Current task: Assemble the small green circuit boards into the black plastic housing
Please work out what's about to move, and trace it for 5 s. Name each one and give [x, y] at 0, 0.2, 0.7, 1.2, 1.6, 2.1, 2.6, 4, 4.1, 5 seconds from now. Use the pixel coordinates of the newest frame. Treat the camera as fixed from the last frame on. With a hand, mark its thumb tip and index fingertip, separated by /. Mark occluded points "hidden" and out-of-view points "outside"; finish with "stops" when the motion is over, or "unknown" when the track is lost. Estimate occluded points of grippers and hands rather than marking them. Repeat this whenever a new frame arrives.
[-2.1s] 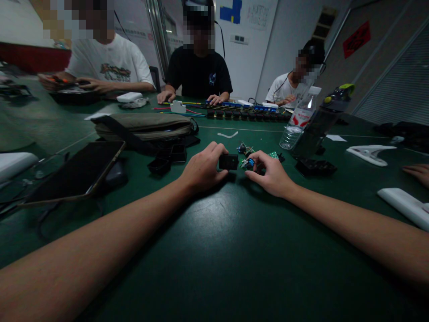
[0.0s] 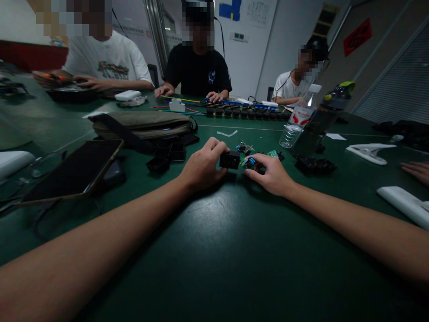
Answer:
right hand: [245, 171]/[243, 164] [245, 170]/[243, 164] [245, 170]/[243, 165] [245, 171]/[242, 164] [245, 172]/[242, 167] [245, 170]/[244, 167] [244, 171]/[247, 171] [245, 170]/[243, 166] [245, 169]/[247, 168] [246, 167]/[242, 159]

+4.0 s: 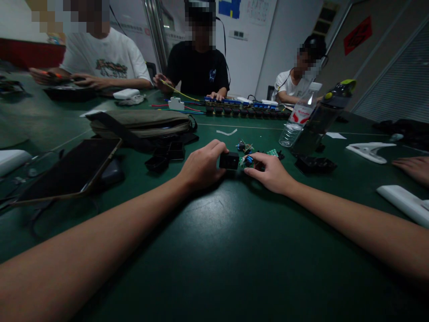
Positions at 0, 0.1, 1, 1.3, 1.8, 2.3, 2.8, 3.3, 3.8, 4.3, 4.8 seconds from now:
small green circuit board: [247, 162] [249, 160] [249, 160] [250, 161] [250, 164] [251, 165] [252, 166] [253, 166] [252, 168] [251, 170] [248, 173]
left hand: [220, 168]/[227, 155] [220, 167]/[226, 155] [225, 167]/[227, 155] [226, 169]/[228, 156] [228, 171]/[230, 157] [226, 170]/[230, 157] [226, 171]/[229, 157] [226, 171]/[230, 158] [227, 173]/[228, 159] [228, 175]/[224, 162] [231, 173]/[228, 159]
right hand: [244, 169]/[243, 164] [245, 168]/[246, 167] [245, 166]/[241, 158] [245, 167]/[240, 158] [244, 171]/[246, 165] [246, 171]/[245, 166] [247, 170]/[245, 166] [246, 171]/[243, 164] [247, 172]/[242, 170] [246, 173]/[242, 175] [244, 177]/[239, 177]

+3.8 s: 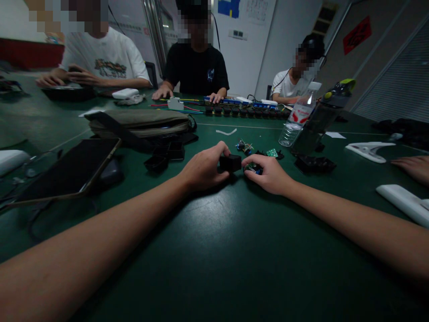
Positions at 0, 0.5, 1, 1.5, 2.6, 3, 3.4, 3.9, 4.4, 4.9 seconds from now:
small green circuit board: [251, 167] [251, 170] [248, 173] [245, 179] [236, 171] [233, 172] stops
black plastic housing cover: hidden hidden hidden hidden hidden [252, 168] [250, 167] [249, 167] [245, 168] [242, 166]
left hand: [226, 173]/[228, 158] [228, 175]/[224, 162] [230, 173]/[228, 159] [228, 169]/[222, 157] [228, 169]/[221, 159] [227, 166]/[226, 153] [232, 163]/[232, 152] [234, 168]/[235, 154] [230, 162]/[235, 154] [231, 164]/[235, 155]
right hand: [246, 172]/[241, 169] [246, 173]/[241, 174] [244, 177]/[239, 177] [254, 187]/[234, 182] [244, 171]/[239, 169] [244, 173]/[232, 164] [248, 172]/[239, 164] [244, 170]/[239, 167] [248, 162]/[240, 159] [251, 164]/[240, 163]

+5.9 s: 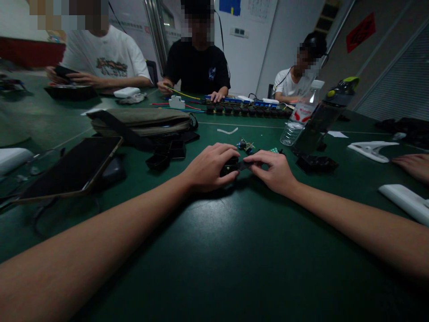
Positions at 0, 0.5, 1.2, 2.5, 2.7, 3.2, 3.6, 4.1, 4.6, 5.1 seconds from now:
black plastic housing: [229, 165] [228, 166] [228, 167] [228, 165] [228, 164] [228, 164] [228, 163] [228, 162] [226, 164] [222, 172]
small green circuit board: [231, 169] hidden hidden [228, 168] [228, 167] [228, 167] [228, 167] [227, 168] [225, 169] [224, 176]
left hand: [237, 173]/[240, 159] [234, 161]/[234, 165] [236, 168]/[241, 157] [239, 168]/[238, 157] [239, 168]/[238, 157] [237, 168]/[238, 157] [237, 170]/[237, 156] [239, 170]/[232, 154] [235, 176]/[230, 156] [232, 188]/[223, 157]
right hand: [250, 165]/[241, 163] [247, 164]/[244, 164] [249, 161]/[247, 165] [248, 168]/[245, 153] [247, 168]/[245, 153] [247, 168]/[247, 154] [247, 168]/[247, 155] [243, 168]/[242, 156] [246, 164]/[248, 157] [245, 178]/[245, 166]

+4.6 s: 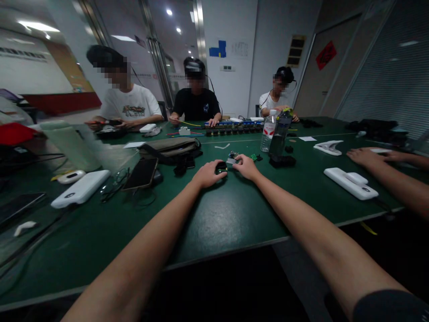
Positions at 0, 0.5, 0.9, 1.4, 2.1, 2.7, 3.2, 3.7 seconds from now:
black plastic housing cover: [231, 161] [229, 169] [226, 169] [224, 169] [226, 169] [226, 170] [226, 166] [226, 167]
right hand: [233, 166]/[235, 162] [232, 174]/[232, 167] [230, 175]/[228, 168] [230, 174]/[227, 168] [229, 174]/[226, 169] [229, 175]/[226, 169] [230, 171]/[228, 164] [230, 171]/[228, 166]

